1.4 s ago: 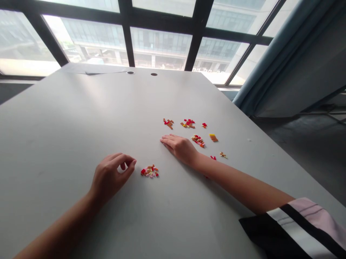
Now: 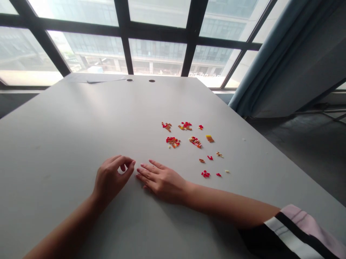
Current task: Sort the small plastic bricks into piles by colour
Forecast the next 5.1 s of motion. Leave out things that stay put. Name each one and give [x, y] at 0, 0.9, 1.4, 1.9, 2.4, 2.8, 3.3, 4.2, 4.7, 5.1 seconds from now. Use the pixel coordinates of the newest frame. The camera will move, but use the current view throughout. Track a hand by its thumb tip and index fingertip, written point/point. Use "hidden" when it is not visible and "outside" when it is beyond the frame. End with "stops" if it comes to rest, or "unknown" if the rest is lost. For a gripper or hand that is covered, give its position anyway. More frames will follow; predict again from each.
pile of red, white and tan bricks: [151, 174] [151, 174] [172, 171] [172, 171] [172, 171] [173, 171] [171, 170] [172, 171] [175, 173] [175, 173]
small tan brick pieces: [202, 161] [202, 161] [202, 161] [202, 161] [202, 161] [202, 161] [202, 161] [195, 159] stops
left hand: [134, 162]/[132, 166] [149, 176]/[148, 177] [160, 175]/[161, 173] [163, 172]/[163, 173] [165, 170]/[165, 168] [169, 171]/[170, 170] [171, 178]/[174, 165] [174, 179]/[175, 167] stops
right hand: [142, 187]/[137, 177] [189, 173]/[185, 174] [182, 169]/[180, 171] [183, 166]/[177, 164] [189, 177]/[180, 173] [189, 184]/[180, 175] [205, 176]/[203, 166] [195, 159]/[195, 158] [195, 158]/[193, 158] [194, 161]/[194, 161]

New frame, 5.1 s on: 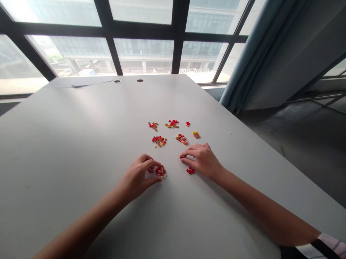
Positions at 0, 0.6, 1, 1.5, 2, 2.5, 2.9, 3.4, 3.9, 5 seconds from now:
pile of red, white and tan bricks: [161, 172] [161, 172] [160, 172] [162, 172] [166, 170] [168, 175] [168, 175] [168, 175] [168, 175] hidden
small tan brick pieces: [181, 157] [180, 157] [173, 154] [177, 155] [179, 153] [179, 154] [174, 152] [179, 154] [184, 156] [183, 155]
left hand: [160, 178]/[162, 167] [160, 178]/[162, 168] [160, 177]/[161, 167] [164, 175]/[165, 168] [165, 175]/[166, 165] [163, 163]/[163, 160] [176, 154]/[176, 151] [178, 155]/[177, 155] [178, 153]/[178, 153] [167, 162]/[172, 159]
right hand: [182, 158]/[181, 159] [181, 157]/[180, 158] [174, 153]/[174, 154] [177, 154]/[178, 156] [179, 153]/[179, 153] [181, 153]/[179, 154] [178, 153]/[176, 153] [183, 153]/[180, 152] [196, 156]/[192, 156] [186, 162]/[182, 163]

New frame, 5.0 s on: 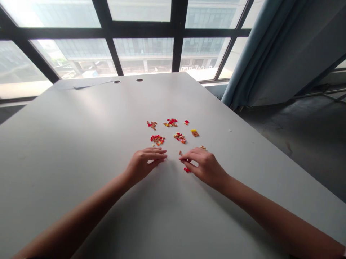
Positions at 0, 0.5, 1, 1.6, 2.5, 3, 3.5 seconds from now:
left hand: [164, 160]/[169, 157] [153, 166]/[154, 155] [155, 158]/[156, 153] [154, 153]/[153, 151] [158, 162]/[156, 154] [139, 174]/[139, 168] [131, 181]/[135, 175]
right hand: [183, 160]/[180, 161] [165, 161]/[161, 151] [162, 157]/[156, 152] [188, 156]/[182, 154] [203, 168]/[199, 167] [210, 162]/[204, 162] [210, 161]/[205, 161]

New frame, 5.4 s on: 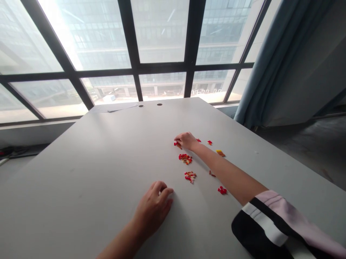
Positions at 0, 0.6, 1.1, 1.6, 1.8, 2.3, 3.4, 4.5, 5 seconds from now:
left hand: [169, 197]/[173, 192] [169, 197]/[174, 192] [168, 197]/[173, 193] [168, 197]/[173, 193] [168, 198]/[174, 194] [168, 198]/[173, 193] [149, 182]/[146, 167] stops
right hand: [177, 140]/[174, 140] [180, 139]/[179, 139] [175, 148]/[171, 146] [179, 140]/[176, 140] [185, 142]/[182, 142] [186, 155]/[182, 156] [157, 177]/[159, 164] stops

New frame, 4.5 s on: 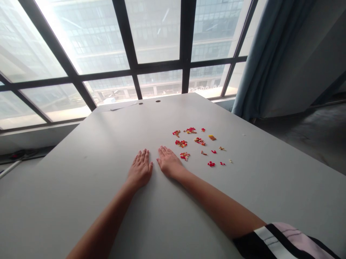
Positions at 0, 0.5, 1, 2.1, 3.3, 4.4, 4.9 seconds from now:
oblong pile of red and tan bricks: [200, 142] [200, 142] [200, 142] [200, 142] [200, 142] [193, 145] hidden
cluster of red bricks: [211, 164] [211, 164] [211, 164] [211, 164] [211, 164] [208, 161] [188, 154]
right hand: [157, 159]/[159, 149] [157, 159]/[159, 149] [157, 159]/[159, 148] [158, 158]/[159, 148] [207, 147]/[208, 142] [193, 137]/[187, 137] [194, 143]/[192, 139]

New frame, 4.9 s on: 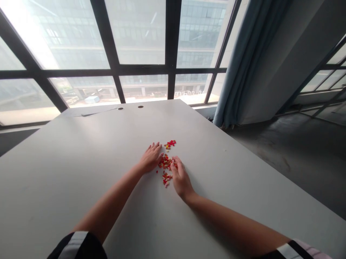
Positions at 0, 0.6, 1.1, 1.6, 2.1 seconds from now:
large pile of red and tan bricks: [165, 163] [165, 168] [170, 169] [164, 171] [160, 170]
pile of red, yellow and tan bricks: [170, 145] [170, 145] [170, 144] [163, 159] hidden
left hand: [163, 153]/[162, 144] [161, 168]/[163, 156] [167, 167]/[170, 155] [173, 194]/[156, 165] [162, 177]/[155, 157]
right hand: [174, 164]/[173, 157] [181, 135]/[178, 135] [181, 133]/[176, 133] [162, 153]/[159, 153] [166, 164]/[168, 158]

